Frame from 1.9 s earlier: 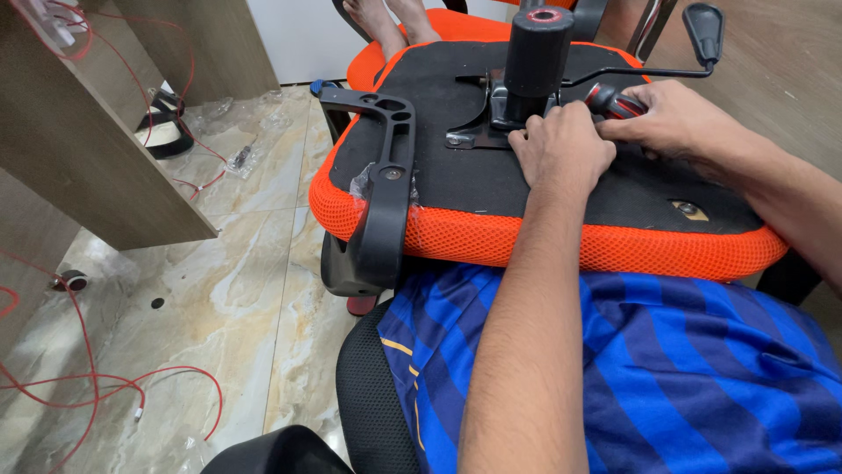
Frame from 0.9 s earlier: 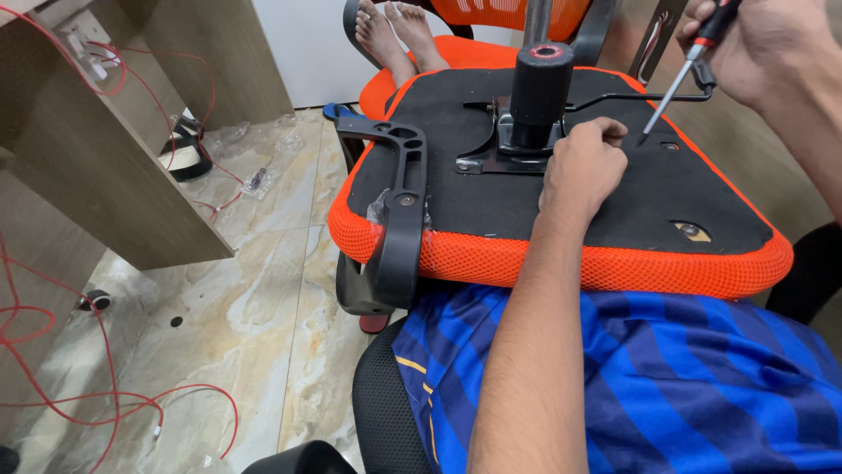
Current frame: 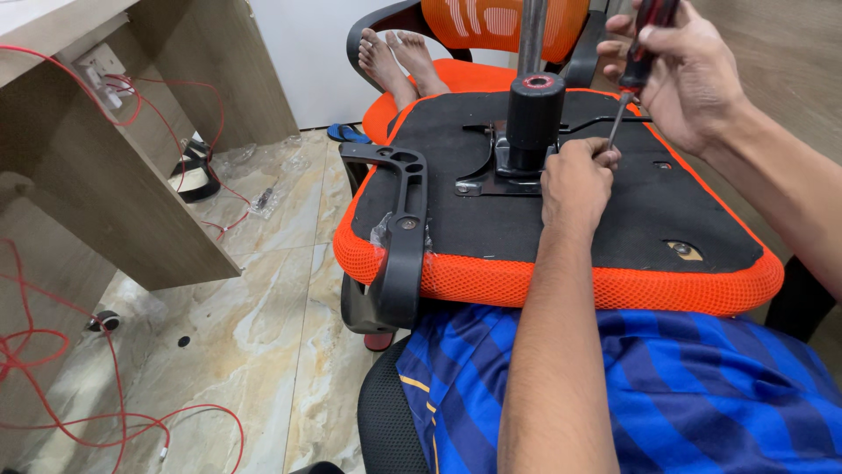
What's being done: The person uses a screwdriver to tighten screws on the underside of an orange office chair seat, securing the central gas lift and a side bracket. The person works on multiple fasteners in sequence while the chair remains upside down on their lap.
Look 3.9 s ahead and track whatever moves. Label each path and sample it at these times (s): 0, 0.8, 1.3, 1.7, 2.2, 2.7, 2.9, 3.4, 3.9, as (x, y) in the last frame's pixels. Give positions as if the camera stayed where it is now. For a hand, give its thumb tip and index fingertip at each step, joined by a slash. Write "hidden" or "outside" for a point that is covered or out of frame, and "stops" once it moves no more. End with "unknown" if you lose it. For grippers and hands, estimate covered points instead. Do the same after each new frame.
red and black long screwdriver: (635, 72) (634, 66) (630, 72) (617, 81) (610, 88) (591, 94) (605, 92) (622, 82) (623, 70)
left hand: (613, 152)/(615, 155) (616, 150)/(620, 145) (612, 156)/(611, 149) (599, 168)/(596, 151) (595, 176)/(595, 153) (596, 169)/(596, 162) (596, 167)/(601, 158) (600, 164)/(606, 157) (607, 160)/(600, 151)
right hand: (651, 35)/(645, 16) (625, 77)/(628, 53) (643, 76)/(632, 60) (615, 84)/(611, 69) (616, 86)/(606, 69) (595, 95)/(593, 76) (601, 88)/(596, 74) (627, 86)/(614, 81) (631, 75)/(604, 78)

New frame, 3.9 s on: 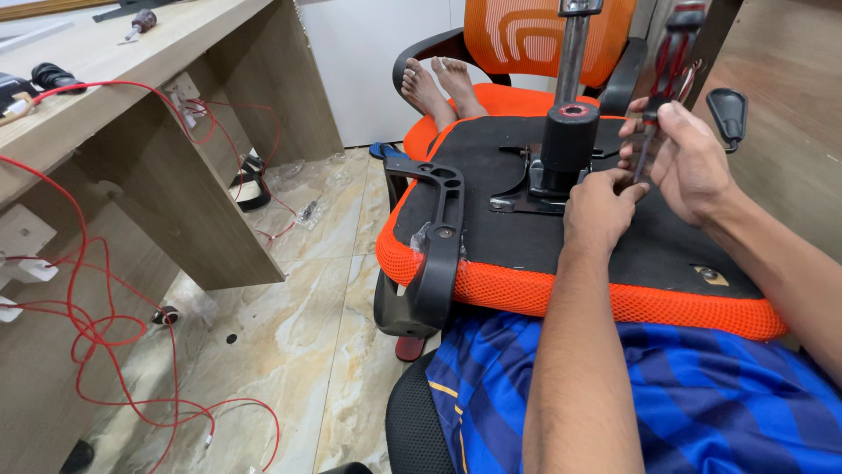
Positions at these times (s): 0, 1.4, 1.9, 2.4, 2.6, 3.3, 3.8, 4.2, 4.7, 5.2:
red and black long screwdriver: (658, 103) (663, 100) (652, 104) (665, 99) (661, 101) (657, 103) (653, 104) (651, 104) (629, 113) (654, 104)
right hand: (666, 108)/(639, 110) (651, 117)/(654, 108) (640, 124)/(650, 112) (654, 115)/(655, 110) (669, 110)/(646, 110) (649, 122)/(647, 111) (657, 115)/(646, 111) (650, 118)/(640, 113) (644, 124)/(634, 113) (656, 118)/(652, 111)

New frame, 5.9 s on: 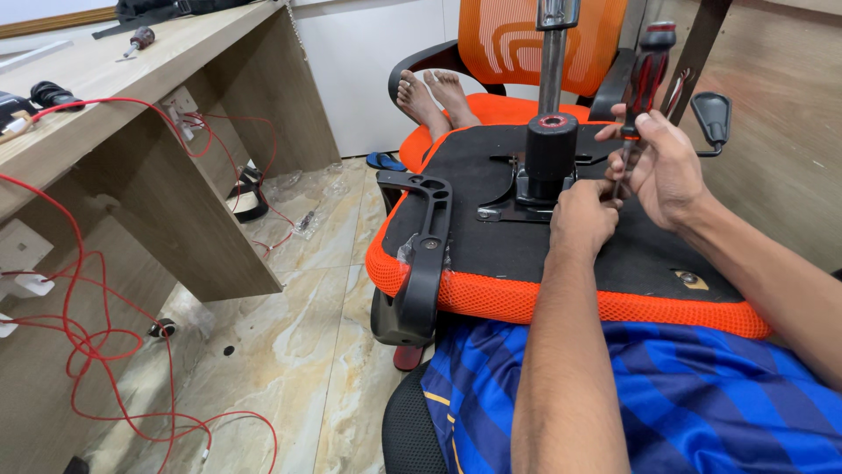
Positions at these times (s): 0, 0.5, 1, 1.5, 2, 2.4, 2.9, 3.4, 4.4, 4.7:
right hand: (637, 121)/(624, 118) (645, 116)/(621, 117) (641, 118)/(621, 118) (636, 121)/(619, 117) (633, 126)/(617, 118) (629, 128)/(622, 116) (635, 128)/(622, 113) (625, 131)/(616, 118) (632, 120)/(616, 115) (614, 132)/(627, 119)

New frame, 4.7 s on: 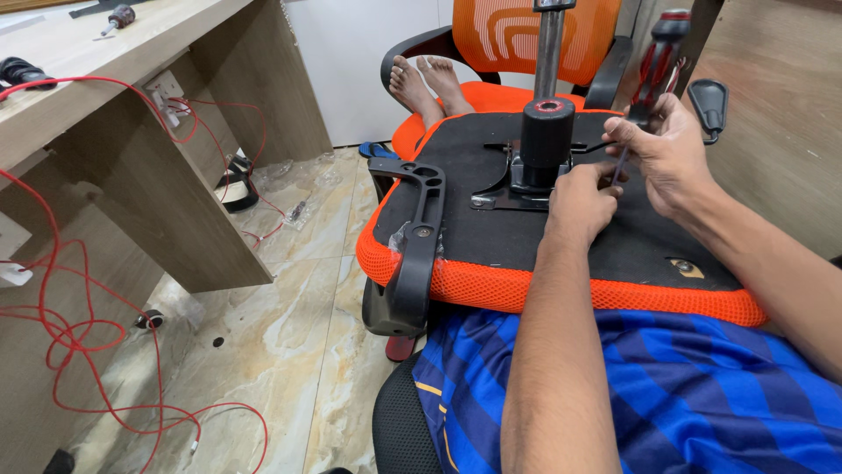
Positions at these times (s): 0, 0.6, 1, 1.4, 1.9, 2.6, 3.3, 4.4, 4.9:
red and black long screwdriver: (641, 105) (645, 103) (625, 104) (624, 102) (621, 104) (637, 105) (630, 104) (623, 106) (638, 106)
right hand: (613, 118)/(626, 105) (632, 106)/(629, 102) (616, 117)/(624, 102) (620, 119)/(623, 96) (631, 110)/(620, 97) (619, 117)/(634, 100) (616, 119)/(614, 101) (625, 114)/(614, 103) (627, 111)/(624, 101)

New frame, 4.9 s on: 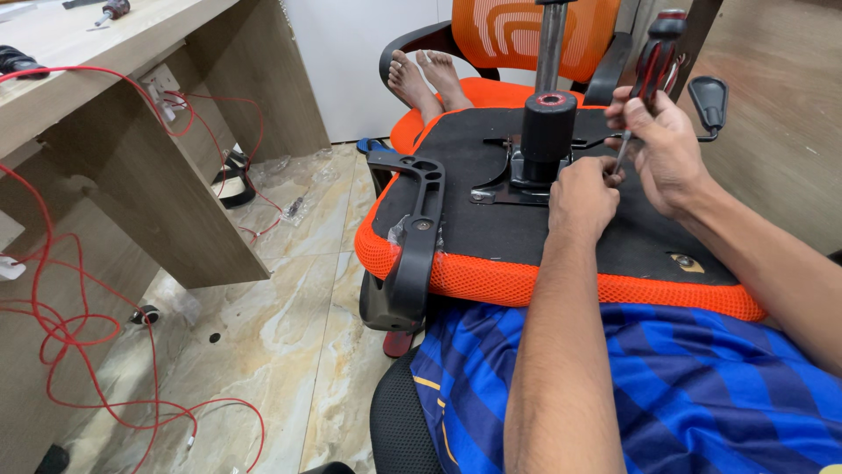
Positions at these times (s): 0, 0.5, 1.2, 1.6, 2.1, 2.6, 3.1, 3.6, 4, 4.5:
red and black long screwdriver: (641, 100) (674, 105) (634, 97) (633, 97) (635, 97) (635, 99) (632, 100) (632, 99) (630, 102) (637, 99)
left hand: (613, 185)/(620, 174) (619, 186)/(624, 176) (621, 169)/(623, 166) (620, 171)/(625, 170) (614, 174)/(622, 166) (623, 169)/(622, 167) stops
right hand: (630, 105)/(626, 95) (634, 96)/(647, 97) (638, 92)/(629, 93) (642, 94)/(628, 92) (645, 92)/(631, 86) (629, 96)/(632, 88) (644, 92)/(622, 93) (646, 91)/(617, 97) (640, 93)/(620, 98) (632, 97)/(621, 97)

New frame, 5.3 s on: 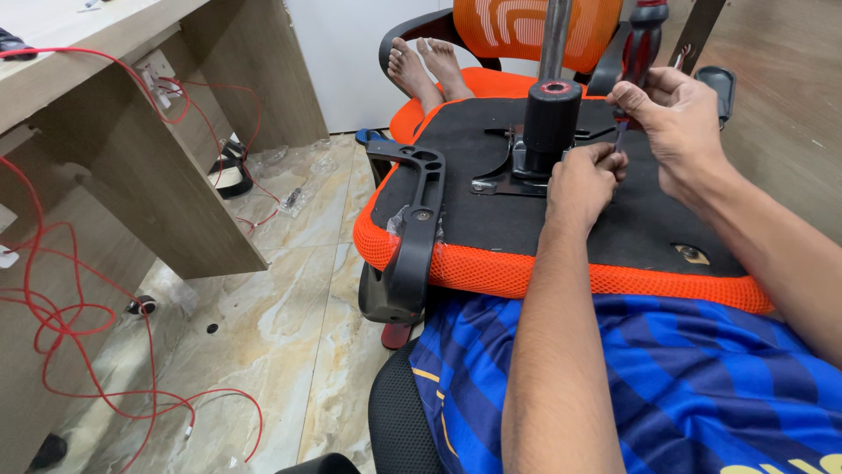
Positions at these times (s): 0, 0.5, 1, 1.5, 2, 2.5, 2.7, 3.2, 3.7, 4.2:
red and black long screwdriver: (630, 87) (625, 84) (625, 86) (625, 89) (642, 87) (632, 89) (638, 89) (652, 94) (625, 97) (494, 120)
left hand: (620, 154)/(623, 154) (615, 154)/(624, 159) (612, 155)/(623, 160) (615, 154)/(624, 160) (617, 159)/(622, 158) (616, 157)/(623, 164) (620, 158)/(623, 162) (620, 162)/(623, 162) (600, 178)/(603, 161) (420, 190)/(422, 183)
right hand: (622, 85)/(620, 77) (617, 84)/(633, 69) (635, 64)/(613, 60) (631, 77)/(611, 69) (631, 70)/(624, 77) (619, 74)/(618, 78) (628, 76)/(624, 79) (661, 68)/(642, 77) (629, 74)/(614, 79) (509, 96)/(491, 100)

